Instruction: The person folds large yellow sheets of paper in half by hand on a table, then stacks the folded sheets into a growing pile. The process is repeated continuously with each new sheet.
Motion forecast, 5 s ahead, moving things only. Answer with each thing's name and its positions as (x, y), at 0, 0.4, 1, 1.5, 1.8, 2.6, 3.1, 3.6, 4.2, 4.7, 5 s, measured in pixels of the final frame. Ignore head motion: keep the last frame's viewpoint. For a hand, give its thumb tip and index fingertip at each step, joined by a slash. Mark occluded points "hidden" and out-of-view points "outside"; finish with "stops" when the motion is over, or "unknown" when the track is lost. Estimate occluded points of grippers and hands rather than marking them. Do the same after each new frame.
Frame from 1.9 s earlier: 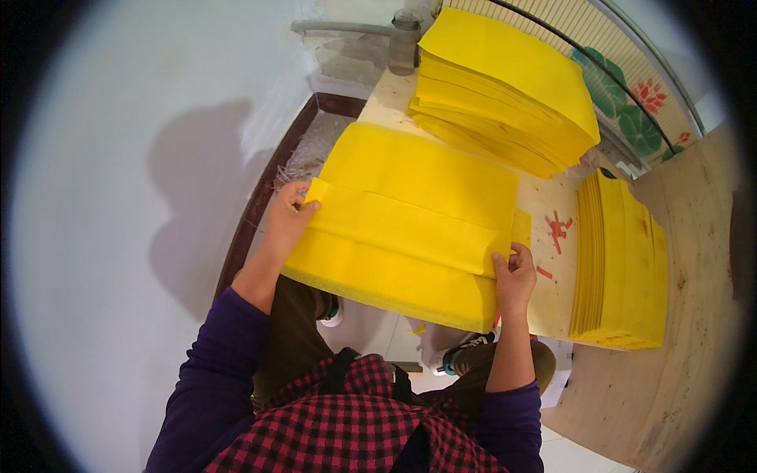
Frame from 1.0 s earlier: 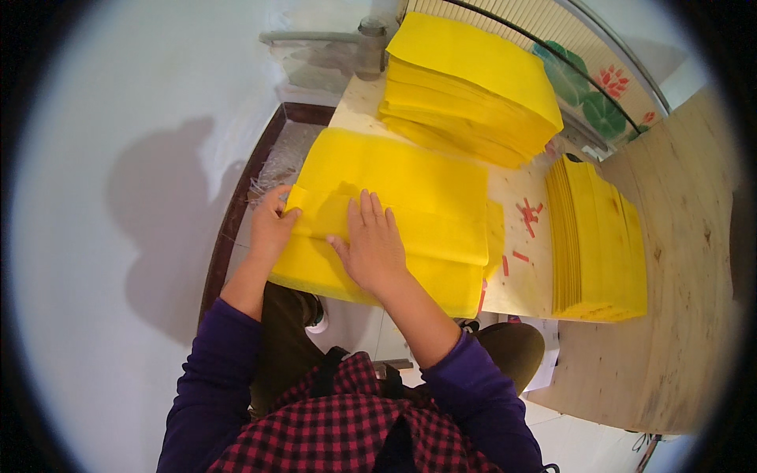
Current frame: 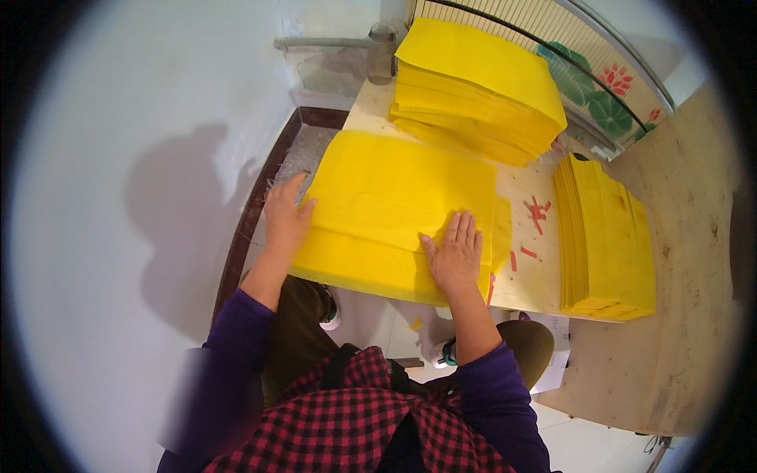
left hand: (316, 203)/(308, 176) (432, 238)/(423, 206) unknown
right hand: (425, 236)/(461, 213) (428, 238)/(461, 214) (387, 235)/(417, 203) (439, 241)/(469, 215) (449, 241)/(480, 216) (463, 262)/(477, 241) (493, 259)/(477, 252) (496, 227)/(487, 231) (493, 226)/(485, 228) (493, 202)/(486, 205) (489, 185)/(487, 187)

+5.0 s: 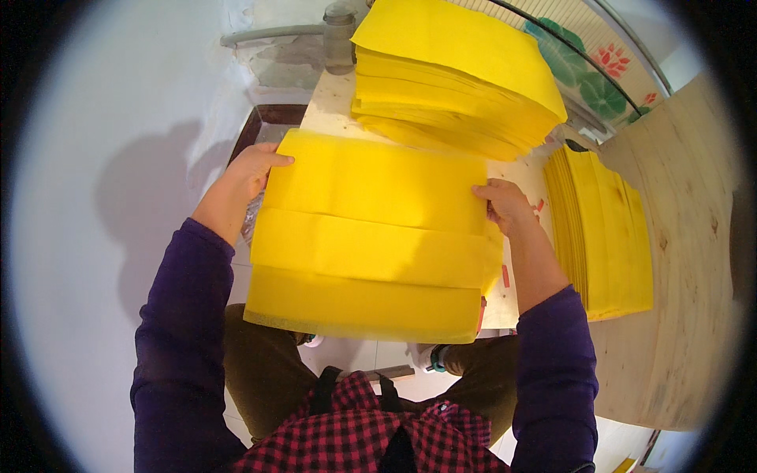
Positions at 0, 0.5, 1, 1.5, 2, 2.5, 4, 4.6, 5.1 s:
bundle of yellow paper sheets: (378, 210) (379, 212) (373, 230) (368, 238) (366, 237) (371, 238) (373, 237) (373, 239) (355, 233)
left hand: (292, 157)/(296, 152) (283, 166)/(288, 154) (274, 197)/(274, 191) (256, 212)/(265, 205) (320, 203)/(329, 174) (344, 230)/(344, 197) (348, 242)/(346, 206) (341, 243)/(345, 207) (355, 245)/(351, 208)
right hand: (474, 186)/(472, 189) (479, 190)/(479, 182) (478, 229)/(480, 221) (466, 244)/(472, 232) (467, 246)/(471, 233) (483, 238)/(482, 220) (512, 236)/(505, 216) (334, 231)/(367, 193) (404, 229)/(418, 194)

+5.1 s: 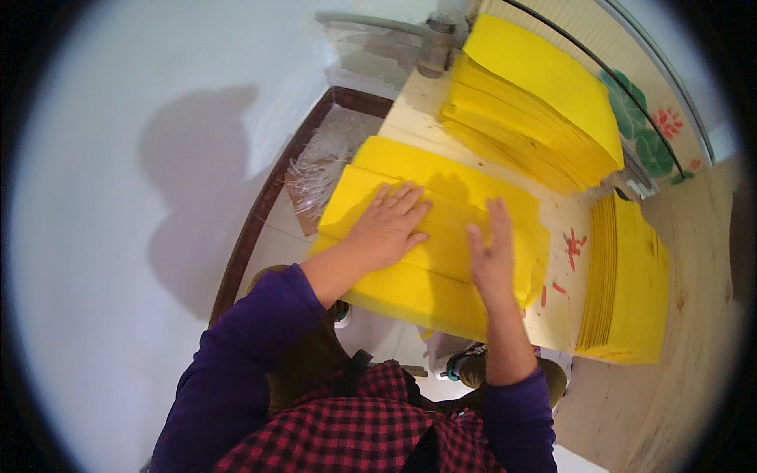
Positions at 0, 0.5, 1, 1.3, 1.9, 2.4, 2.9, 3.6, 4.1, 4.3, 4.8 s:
right hand: (470, 231)/(489, 202) (538, 246)/(537, 249) (533, 237)/(532, 244) (535, 237)/(533, 244) (533, 231)/(533, 239) (542, 226)/(546, 219) (415, 221)/(443, 194) (473, 237)/(508, 221) (474, 234)/(503, 218) (473, 236)/(504, 219) (396, 207)/(426, 180)

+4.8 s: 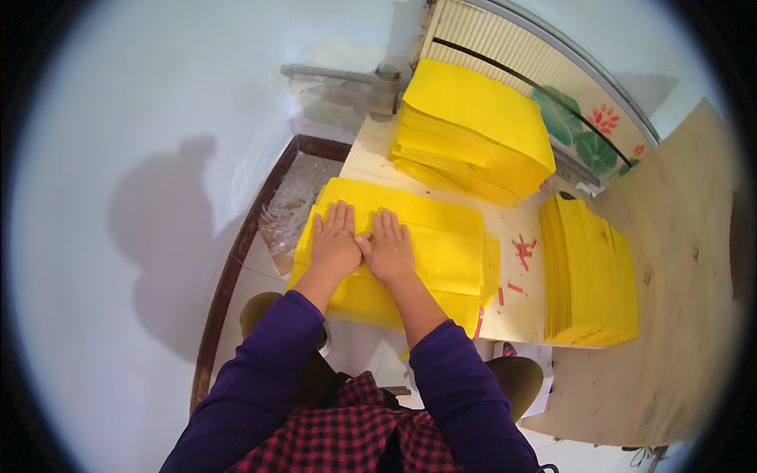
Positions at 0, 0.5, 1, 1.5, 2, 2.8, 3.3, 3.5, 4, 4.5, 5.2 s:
bundle of yellow paper sheets: (390, 248) (390, 250) (388, 249) (389, 254) (368, 246) (431, 201) (610, 238) (598, 258) (620, 249) (595, 240) (590, 232)
left hand: (365, 234)/(347, 204) (340, 226)/(322, 203) (421, 232)/(411, 206) (311, 215)/(295, 201) (295, 198)/(280, 185) (325, 193)/(325, 158) (599, 253)/(601, 235) (589, 267)/(590, 252) (598, 274)/(598, 258) (567, 280)/(565, 269) (587, 279)/(582, 252)
right hand: (359, 237)/(383, 212) (435, 247)/(463, 228) (395, 248)/(413, 220) (433, 253)/(452, 230) (383, 228)/(388, 213) (463, 202)/(464, 190) (616, 269)/(622, 257) (595, 286)/(600, 274) (597, 289)/(599, 278) (569, 293)/(569, 282) (575, 323)/(576, 314)

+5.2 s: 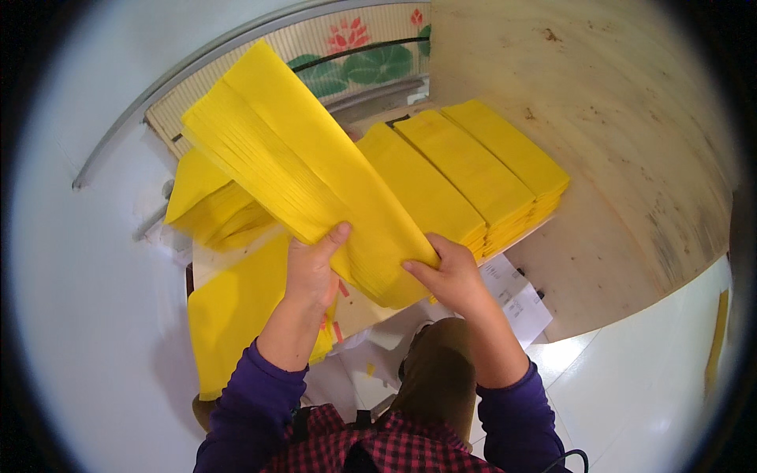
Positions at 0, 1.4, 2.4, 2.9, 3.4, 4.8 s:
bundle of yellow paper sheets: (317, 177) (469, 164) stops
left hand: (348, 224)/(336, 198) (451, 151)/(449, 148) (451, 168)/(432, 144) (450, 173)/(439, 150) (458, 194)/(460, 183) (477, 219)/(482, 213)
right hand: (406, 265)/(414, 249) (520, 199)/(529, 188) (509, 219)/(511, 214) (506, 224)/(509, 217) (505, 225)/(509, 219) (487, 234)/(485, 245)

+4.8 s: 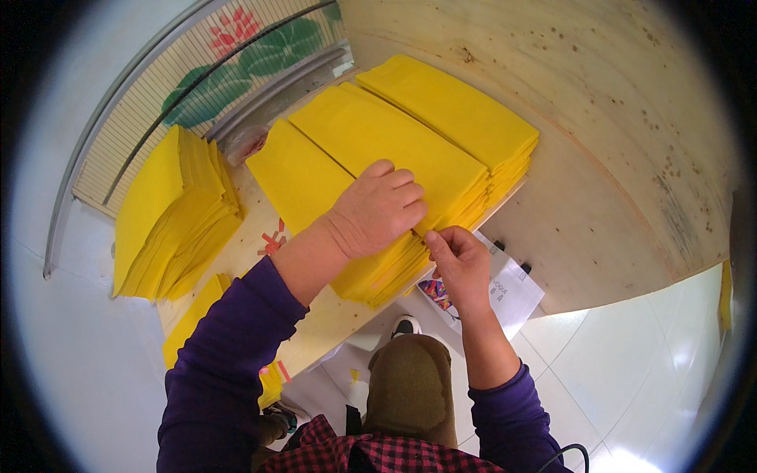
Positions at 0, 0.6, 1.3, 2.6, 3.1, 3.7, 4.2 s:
left hand: (407, 220)/(413, 210) (412, 217)/(406, 214) (407, 216)/(406, 209) (399, 214)/(409, 200) (422, 206)/(437, 184) (413, 204)/(424, 176) (444, 170)/(436, 139)
right hand: (428, 234)/(430, 246) (423, 228)/(421, 244) (423, 228)/(421, 245) (449, 213)/(459, 169) (446, 217)/(452, 175) stops

